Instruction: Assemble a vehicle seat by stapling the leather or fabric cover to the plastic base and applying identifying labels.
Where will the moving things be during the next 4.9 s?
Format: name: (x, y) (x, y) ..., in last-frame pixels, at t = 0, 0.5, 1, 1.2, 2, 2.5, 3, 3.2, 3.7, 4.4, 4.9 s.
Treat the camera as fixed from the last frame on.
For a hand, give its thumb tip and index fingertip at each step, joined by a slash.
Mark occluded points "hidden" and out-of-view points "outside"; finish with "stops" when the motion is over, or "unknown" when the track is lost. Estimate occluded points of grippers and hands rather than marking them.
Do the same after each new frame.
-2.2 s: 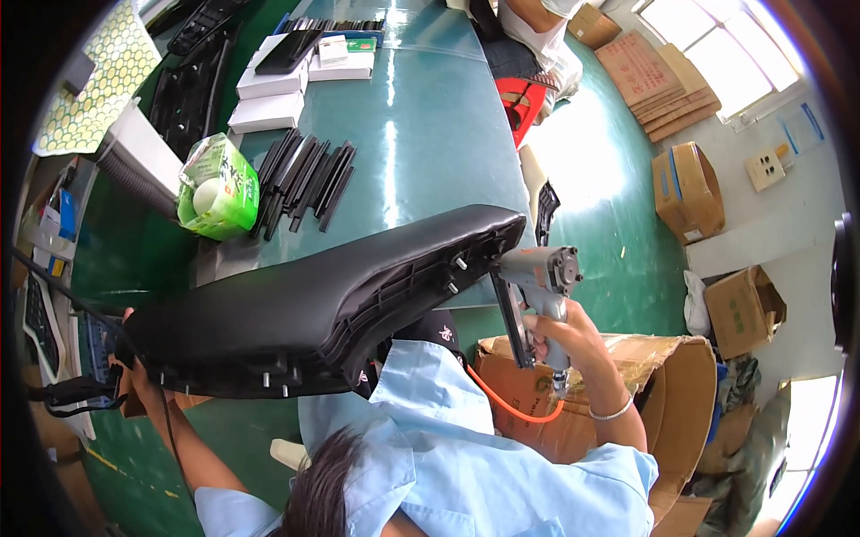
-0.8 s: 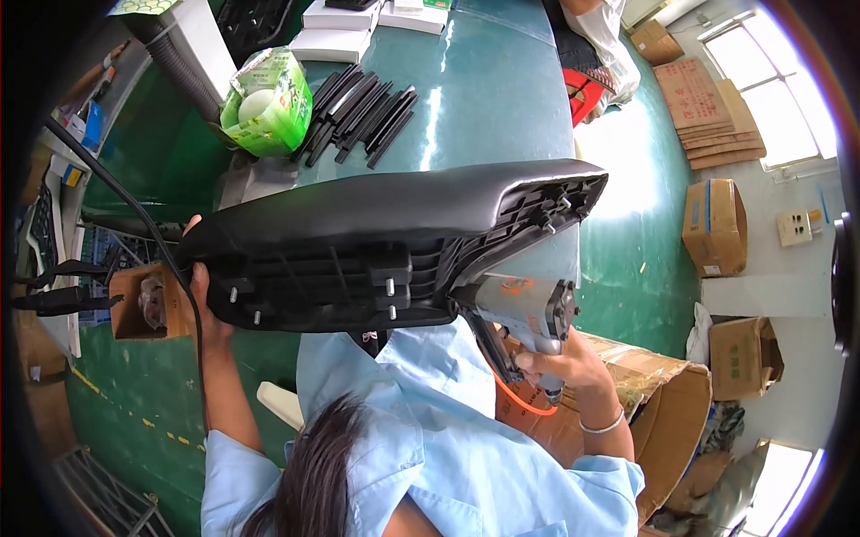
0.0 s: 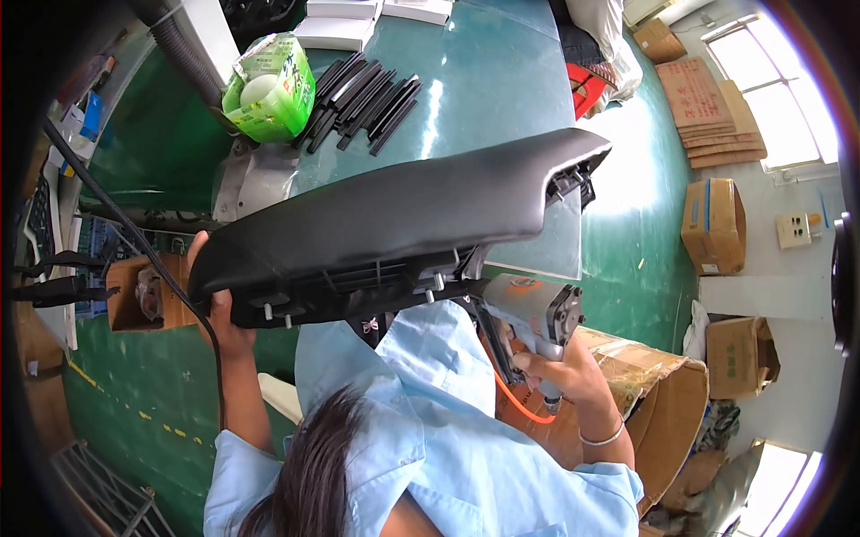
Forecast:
black vehicle seat: (396, 231) (435, 221) (458, 215) (462, 211) (476, 194) (461, 189) (500, 162) (547, 135) (583, 145) (514, 116) (454, 65)
gray pneumatic staple gun: (529, 320) (542, 314) (520, 327) (524, 327) (498, 336) (476, 347) (541, 340) (568, 329) (555, 307) (529, 317) (569, 313)
left hand: (221, 287)/(205, 231) (307, 306)/(270, 253) (366, 300)/(310, 244) (380, 285)/(323, 232) (395, 258)/(351, 211) (571, 92)/(537, 94) (586, 44)/(583, 51) outside (672, 20)/(678, 7) outside (372, 9)/(385, 5)
right hand: (517, 364)/(515, 339) (519, 354)/(518, 327) (503, 363)/(505, 340) (500, 368)/(504, 343) (483, 384)/(471, 362) (461, 391)/(465, 369) (509, 375)/(513, 351) (538, 359)/(544, 332) (531, 332)/(531, 320) (506, 354)/(497, 333) (546, 341)/(540, 319)

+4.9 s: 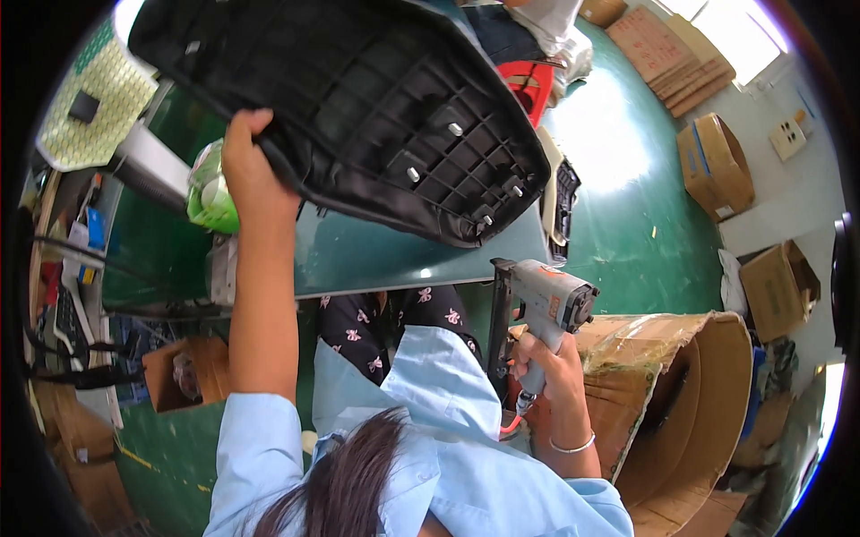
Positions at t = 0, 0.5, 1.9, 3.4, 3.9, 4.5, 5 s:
black vehicle seat: (363, 114) (353, 145) (390, 220) (389, 192) stops
gray pneumatic staple gun: (544, 306) (540, 282) (599, 277) (583, 245) (586, 241) (582, 243) (640, 252)
black staple strip: hidden hidden hidden hidden (318, 62) (341, 73) (511, 243)
black staple strip: hidden hidden hidden hidden (337, 120) (356, 137) (356, 137)
left hand: (260, 107)/(271, 98) (265, 167)/(273, 153) (390, 275)/(406, 269) (358, 144)/(350, 141) (335, 91)/(328, 94) (335, 36)/(328, 43) (514, 208)/(508, 202)
right hand: (523, 340)/(519, 320) (524, 307)/(512, 297) (573, 298)/(570, 275) (553, 262)/(551, 244) (554, 262)/(551, 245) (551, 262)/(548, 247) (604, 297)/(576, 240)

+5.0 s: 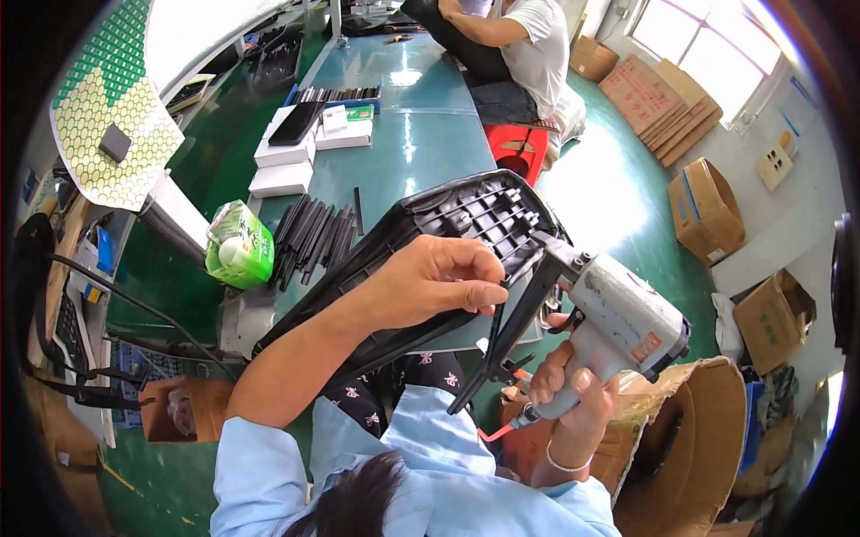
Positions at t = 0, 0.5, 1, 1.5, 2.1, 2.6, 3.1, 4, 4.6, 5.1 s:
black vehicle seat: (403, 268) (403, 268) (403, 268) (403, 268) (403, 268) (409, 288) (451, 293) (451, 310) (444, 311) (422, 317)
gray pneumatic staple gun: (611, 325) (608, 327) (620, 324) (684, 317) (584, 294) (569, 306) (604, 364) (587, 337) (555, 370) (526, 401)
black staple strip: (494, 326) (491, 301) hidden hidden hidden hidden hidden hidden hidden hidden
left hand: (497, 296)/(492, 290) (497, 272)/(492, 263) (520, 277)/(523, 268) (620, 268)/(608, 231) (497, 224)/(484, 196) (391, 252)/(384, 228) (387, 294)/(422, 245) (382, 311)/(427, 267) stops
right hand: (576, 369)/(555, 316) (568, 380)/(555, 316) (578, 378)/(561, 308) (613, 361)/(614, 280) (533, 316)/(550, 285) (539, 336)/(539, 312) (578, 386)/(579, 363) (569, 358)/(574, 364) (542, 400)/(547, 393) (508, 434)/(515, 421)

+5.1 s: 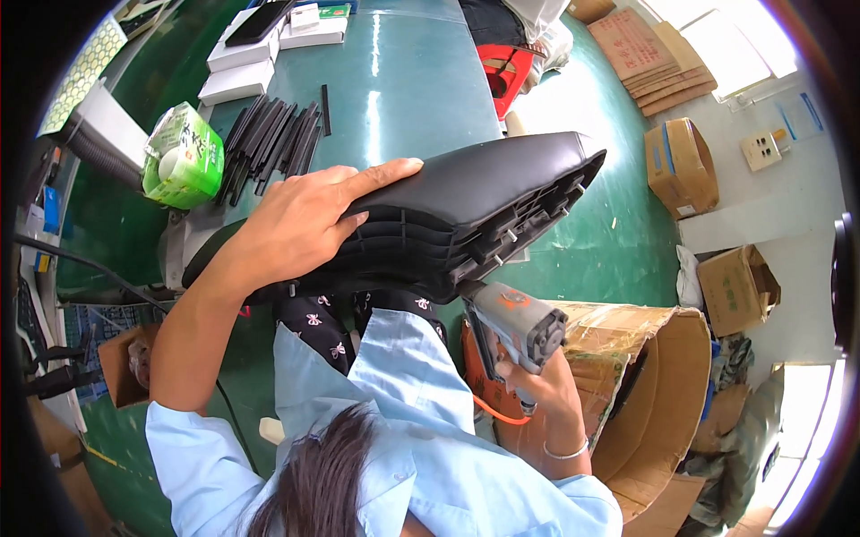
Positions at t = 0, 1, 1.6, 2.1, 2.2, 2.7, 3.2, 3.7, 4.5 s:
black vehicle seat: (410, 226) (457, 222) (438, 224) (422, 233) (415, 235) (457, 164) (461, 161) (453, 159) (414, 140)
gray pneumatic staple gun: (516, 329) (533, 302) (508, 300) (454, 342) (455, 341) (490, 315) (467, 326) (446, 329) (448, 323)
left hand: (354, 218)/(408, 165) (420, 223)/(475, 159) (426, 224)/(476, 158) (428, 221)/(461, 146) (424, 213)/(446, 140) (453, 138)/(486, 71) (460, 144)/(494, 74) (445, 136)/(473, 64) (395, 126)/(398, 42)
right hand: (499, 367)/(503, 351) (507, 332)/(513, 323) (483, 337)/(489, 330) (442, 389)/(444, 356) (441, 388)/(443, 353) (466, 355)/(474, 327) (448, 363)/(452, 326) (426, 368)/(438, 339) (425, 369)/(424, 344)

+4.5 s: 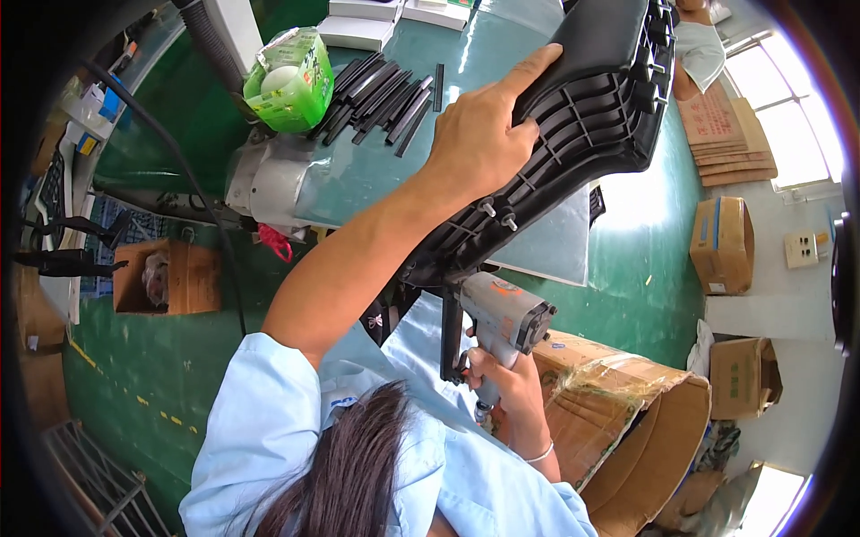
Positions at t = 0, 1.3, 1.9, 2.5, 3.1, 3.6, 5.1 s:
black vehicle seat: (551, 141) (486, 96) (537, 105) (443, 135) (404, 158) stops
gray pneumatic staple gun: (500, 320) (510, 296) (508, 302) (573, 239) (549, 196) (559, 199) (559, 199)
left hand: (520, 122)/(547, 51) (442, 113)/(364, 58) (476, 119)/(418, 33) (392, 130)/(396, 72) unknown
right hand: (471, 356)/(472, 334) (500, 326)/(482, 315) (481, 333)/(494, 320) (560, 269)/(593, 233) (554, 164)/(579, 149) outside unknown

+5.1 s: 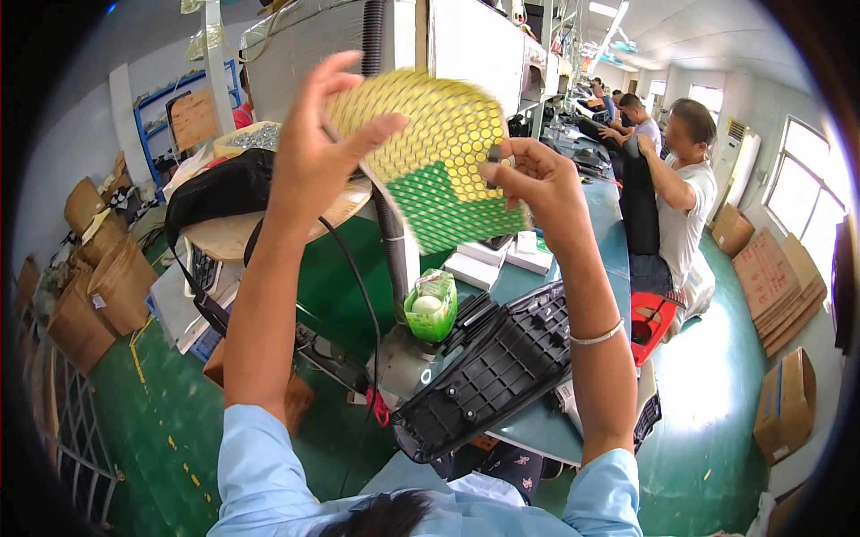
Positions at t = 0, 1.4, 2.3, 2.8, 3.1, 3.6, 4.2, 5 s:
green and yellow sticker sheet: (430, 158) (407, 144) (411, 144) (407, 143) (405, 142) (406, 146) (397, 196) (397, 196)
small black square magnet: (494, 158) (401, 126) (402, 126) (402, 126) (402, 126) (402, 126) hidden hidden
small round green sticker: hidden hidden hidden hidden (379, 153) (382, 159) (436, 270) (487, 375)
left hand: (408, 135)/(376, 81) (388, 158)/(380, 152) (398, 168)/(387, 165) (378, 165)/(373, 164) (374, 167)/(372, 163) (374, 167)/(369, 157) (443, 341)/(443, 330) (416, 420)/(419, 409)
right hand: (486, 173)/(494, 163) (402, 143)/(410, 113) (417, 156)/(417, 150) (397, 160)/(400, 153) (388, 165)/(388, 154) (393, 159)/(399, 154) (504, 360)/(504, 352) (566, 344)/(568, 333)

